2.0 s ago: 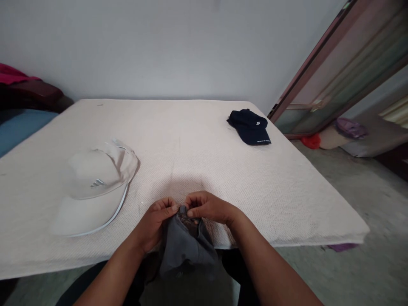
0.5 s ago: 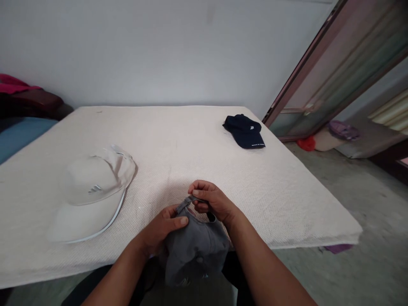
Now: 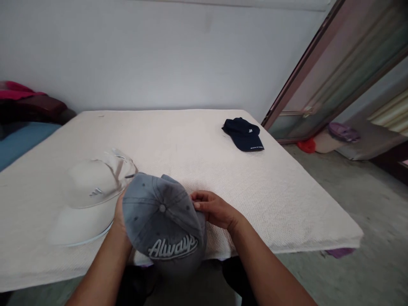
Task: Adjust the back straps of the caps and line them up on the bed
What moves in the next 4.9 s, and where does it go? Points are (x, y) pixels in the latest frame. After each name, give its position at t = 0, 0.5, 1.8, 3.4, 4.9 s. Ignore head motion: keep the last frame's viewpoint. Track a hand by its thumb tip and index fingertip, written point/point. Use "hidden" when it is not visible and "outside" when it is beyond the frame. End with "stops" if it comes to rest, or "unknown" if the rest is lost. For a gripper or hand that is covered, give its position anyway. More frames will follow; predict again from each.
grey cap with Always lettering: (166, 223) (183, 217) (179, 187) (217, 136) (217, 136)
beige cap: (91, 197) (91, 197) (91, 197) (91, 197) (162, 217)
right hand: (194, 202)/(191, 199) (201, 181)/(203, 182) (212, 192)/(204, 181) unknown

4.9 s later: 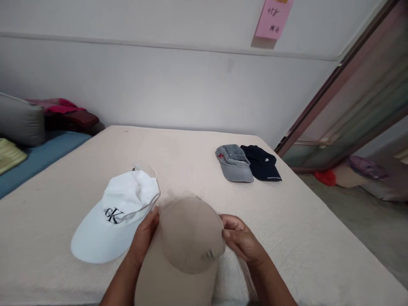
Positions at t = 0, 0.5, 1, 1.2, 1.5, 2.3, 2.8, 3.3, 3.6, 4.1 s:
beige cap: (185, 248) (207, 277) (203, 275) (203, 274) (203, 273) (196, 278) (199, 270) (201, 270) (202, 274) (202, 277)
left hand: (164, 214)/(166, 203) (188, 271)/(189, 250) (195, 235)/(201, 230) (199, 233)/(200, 225) (193, 231)/(197, 223) (194, 220)/(196, 220) (186, 212)/(192, 217) (187, 211)/(193, 220) (195, 222)/(197, 221) (198, 224)/(200, 223)
right hand: (225, 233)/(223, 235) (204, 226)/(198, 229) (205, 226)/(204, 227) (203, 228)/(201, 229) (207, 220)/(205, 223) (190, 230)/(190, 232) (215, 210)/(210, 209) (217, 215)/(216, 213) (220, 216)/(220, 215) (216, 221)/(218, 227)

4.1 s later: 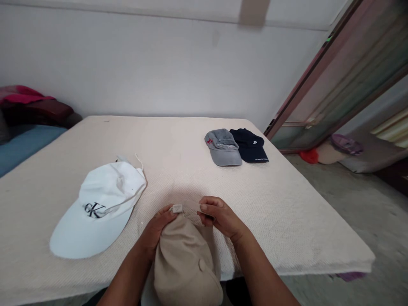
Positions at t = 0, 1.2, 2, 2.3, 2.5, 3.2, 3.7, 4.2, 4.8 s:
beige cap: (185, 260) (187, 267) (186, 268) (187, 269) (187, 269) (187, 267) (186, 270) stops
left hand: (181, 211)/(184, 209) (186, 215)/(186, 218) (188, 216)/(184, 220) (188, 217)/(187, 221) (188, 218)/(187, 220) (184, 216)/(186, 217) (188, 223)/(190, 220) (190, 226)/(184, 228) (189, 221)/(187, 227)
right hand: (200, 206)/(203, 212) (194, 217)/(197, 222) (193, 217)/(199, 222) (193, 218)/(197, 224) (193, 216)/(195, 223) (194, 214)/(197, 218) (193, 220)/(189, 211) (191, 223)/(188, 218) (187, 219)/(187, 217)

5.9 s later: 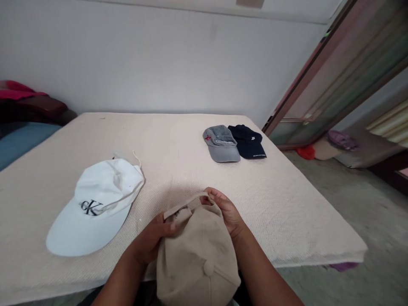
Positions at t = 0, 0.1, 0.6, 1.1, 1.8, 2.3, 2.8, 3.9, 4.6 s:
beige cap: (196, 253) (196, 253) (155, 213) (175, 176) (193, 141) (190, 142) (188, 143) stops
white CK cap: (96, 205) (96, 205) (96, 205) (96, 205) (96, 205) (96, 205) (96, 205) (96, 205) (85, 202)
left hand: (181, 224)/(191, 212) (175, 224)/(184, 211) (106, 194)/(112, 179) (143, 190)/(155, 189) (158, 198)/(159, 196) (162, 200)/(161, 198) (163, 201)/(162, 198) (152, 201)/(149, 203) (154, 201)/(152, 203)
right hand: (209, 195)/(208, 196) (206, 195)/(204, 195) (197, 207)/(191, 206) (205, 187)/(201, 179) (203, 150)/(206, 152) unknown

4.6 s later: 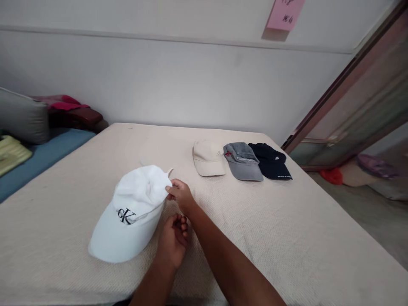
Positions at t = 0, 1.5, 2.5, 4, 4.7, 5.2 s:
white CK cap: (131, 210) (237, 288) (241, 277) (239, 287) (242, 297) (243, 303)
left hand: (181, 214)/(180, 217) (220, 250)/(222, 251) (214, 225)/(214, 226) (219, 229)/(220, 235) (227, 241)/(227, 250) (233, 255)/(234, 247)
right hand: (167, 188)/(168, 189) (238, 236)/(233, 241) (253, 221)/(252, 221) (237, 230)/(238, 235) (238, 239)/(234, 239) (232, 248)/(225, 242)

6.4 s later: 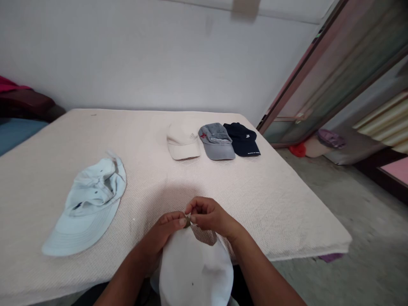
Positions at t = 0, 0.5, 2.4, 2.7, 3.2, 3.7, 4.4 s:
white CK cap: (194, 267) (193, 255) (271, 187) stops
pale blue cap: (89, 203) (89, 203) (89, 203) (89, 203) (89, 203) (88, 205) (125, 203)
left hand: (188, 221)/(190, 226) (178, 209)/(181, 212) (154, 202)/(153, 201) (127, 213)/(126, 209) (98, 232)/(103, 223) (64, 224)/(48, 221) (109, 223)/(109, 239)
right hand: (191, 218)/(188, 214) (199, 208)/(196, 207) (229, 192)/(225, 191) (171, 218)/(164, 221) (134, 233)/(124, 238) (134, 224)/(127, 224) (146, 206)/(143, 206)

